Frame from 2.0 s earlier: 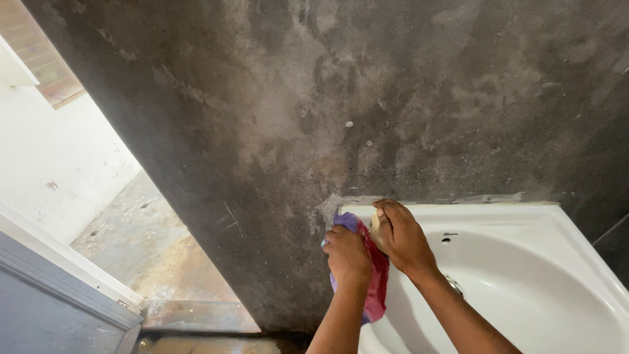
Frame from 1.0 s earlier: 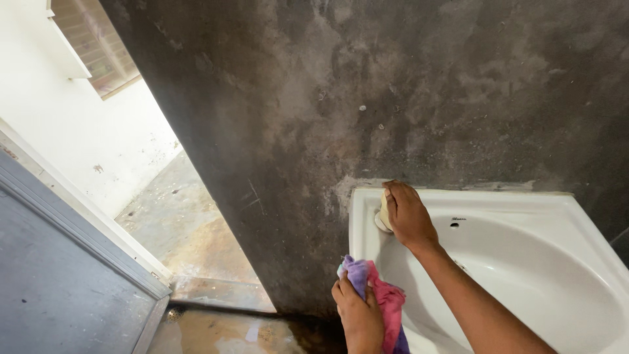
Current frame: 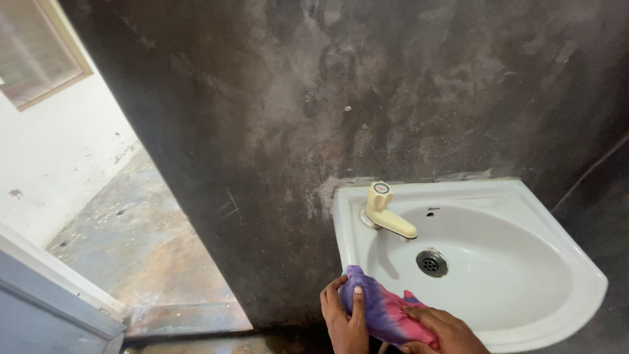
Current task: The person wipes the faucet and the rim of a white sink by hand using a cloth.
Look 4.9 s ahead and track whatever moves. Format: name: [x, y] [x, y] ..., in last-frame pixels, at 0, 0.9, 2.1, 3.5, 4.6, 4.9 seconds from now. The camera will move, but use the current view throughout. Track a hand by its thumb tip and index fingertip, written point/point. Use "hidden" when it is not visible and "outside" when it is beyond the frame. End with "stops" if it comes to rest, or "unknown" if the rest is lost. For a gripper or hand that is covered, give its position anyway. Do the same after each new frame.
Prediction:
pink, purple and blue cloth: [383, 310] [434, 338] [540, 339] [512, 344] [483, 344] [547, 335]
left hand: [356, 288]/[346, 279] [353, 268]/[353, 261] [383, 281]/[389, 257] [394, 270]/[389, 251] [394, 277]/[389, 254] [397, 279]/[388, 252]
right hand: [403, 345]/[405, 305] [361, 339]/[367, 299] [568, 332]/[597, 334] [513, 328]/[523, 340] [500, 320]/[529, 341] [552, 323]/[607, 339]

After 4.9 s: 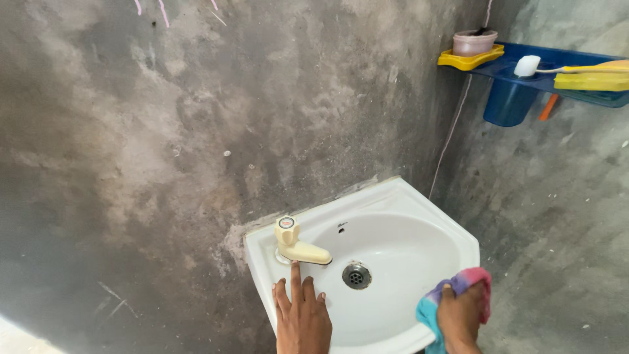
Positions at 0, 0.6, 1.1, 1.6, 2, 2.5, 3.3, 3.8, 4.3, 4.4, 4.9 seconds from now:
pink, purple and blue cloth: [447, 295] [448, 254] [424, 221] [405, 211] [408, 216] [433, 218] [427, 259] [424, 256] [344, 340] [342, 338] [418, 251]
left hand: [321, 298]/[307, 275] [309, 302]/[300, 281] [303, 294]/[281, 283] [306, 299]/[281, 280] [311, 292]/[286, 274] [314, 290]/[289, 277] [313, 291]/[288, 276] [313, 289]/[290, 276] [306, 282]/[293, 281] stops
right hand: [447, 284]/[481, 280] [453, 229]/[454, 224] [422, 204]/[428, 203] [402, 190]/[407, 190] [402, 197]/[404, 179] [411, 245]/[399, 222] [399, 296]/[395, 286] [413, 281]/[405, 274] [313, 324]/[309, 320] [320, 323]/[316, 317] [399, 256]/[398, 245]

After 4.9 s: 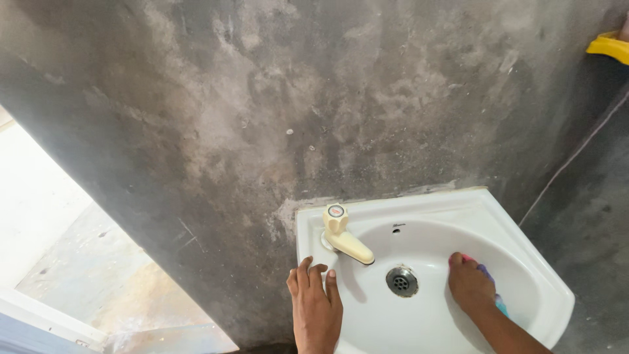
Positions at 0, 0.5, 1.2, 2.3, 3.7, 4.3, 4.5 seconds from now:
pink, purple and blue cloth: [484, 275] [405, 280] [359, 315] [384, 238] [454, 239] [461, 250] [408, 247]
left hand: [332, 275]/[324, 267] [331, 270]/[323, 265] [331, 269]/[323, 264] [315, 268]/[316, 267] [329, 272]/[315, 264] stops
right hand: [458, 273]/[461, 261] [405, 265]/[410, 264] [343, 283]/[340, 282] [381, 229]/[397, 224] [475, 217]/[482, 215] [429, 229]/[424, 211] [374, 242]/[361, 222]

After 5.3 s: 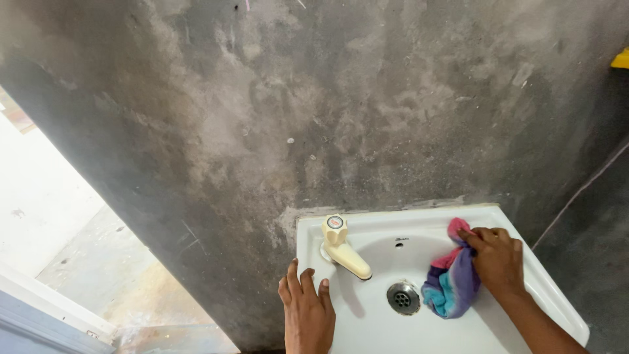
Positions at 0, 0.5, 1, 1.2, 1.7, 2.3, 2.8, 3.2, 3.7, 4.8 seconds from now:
pink, purple and blue cloth: [455, 275] [459, 264] [399, 242] [386, 239] [430, 260] [477, 252] [446, 266] [398, 279] [367, 292] [322, 271]
left hand: [323, 283]/[310, 270] [326, 283]/[311, 269] [327, 283]/[312, 272] [325, 284]/[310, 274] [321, 284]/[308, 271] [322, 285]/[310, 272] [325, 286]/[314, 271] [324, 285]/[313, 274] [325, 284]/[313, 272] [298, 239]/[291, 232]
right hand: [474, 250]/[462, 232] [459, 224]/[463, 213] [366, 231]/[354, 219] [343, 238]/[335, 222] [434, 240]/[416, 215] [513, 220]/[515, 215] [462, 238]/[461, 229] [361, 255]/[354, 239] [366, 283]/[359, 268] [347, 252]/[339, 241]

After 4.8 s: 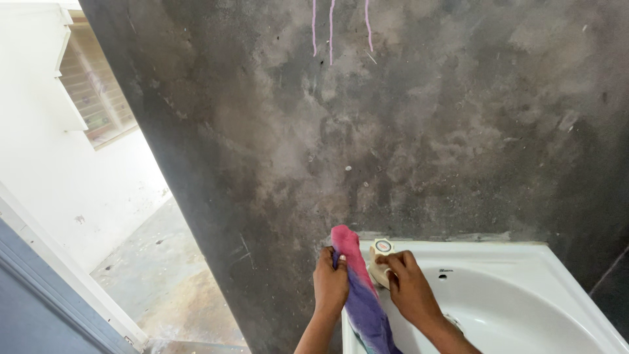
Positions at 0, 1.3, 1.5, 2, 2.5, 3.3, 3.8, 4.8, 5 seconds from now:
pink, purple and blue cloth: [362, 290] [377, 320] [381, 326] [358, 291] [368, 295] [365, 318] [371, 301] [390, 308] [424, 326]
left hand: [342, 257]/[335, 250] [366, 278]/[360, 260] [368, 296]/[361, 275] [344, 254]/[335, 235] [355, 254]/[339, 254] [357, 298]/[329, 278] [360, 267]/[350, 242] [402, 324]/[393, 287] [434, 326]/[402, 290]
right hand: [388, 273]/[380, 262] [390, 275]/[379, 269] [391, 274]/[378, 268] [391, 275]/[379, 270] [391, 279]/[378, 271] [390, 280]/[378, 271] [390, 279]/[378, 271] [421, 318]/[412, 324] [436, 320]/[418, 320]

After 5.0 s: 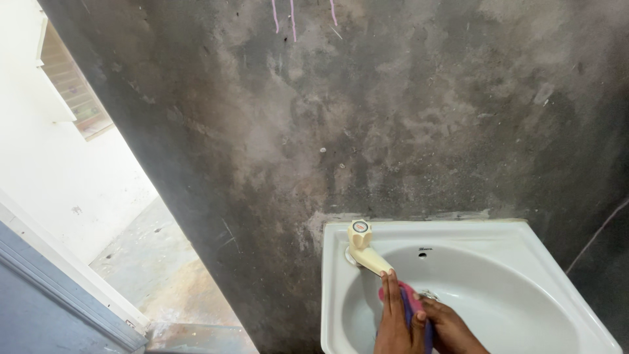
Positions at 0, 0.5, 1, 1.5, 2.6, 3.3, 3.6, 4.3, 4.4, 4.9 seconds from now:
pink, purple and blue cloth: [411, 305] [392, 240] [377, 243] [377, 248] [438, 255] [386, 271] [412, 276] [514, 274] [523, 260] [416, 251]
left hand: [419, 305]/[388, 271] [342, 264]/[321, 250] [338, 265]/[322, 251] [340, 266]/[324, 248] [337, 267]/[332, 240] [335, 271]/[331, 243] [332, 273]/[331, 245] [330, 275]/[330, 246] [327, 279]/[330, 247] [328, 284]/[329, 249]
right hand: [423, 298]/[407, 298] [387, 214]/[384, 208] [369, 238]/[362, 229] [367, 246]/[361, 236] [454, 264]/[439, 241] [389, 281]/[373, 244] [422, 269]/[402, 246] [505, 226]/[511, 216] [480, 241]/[489, 227] [375, 261]/[371, 237]

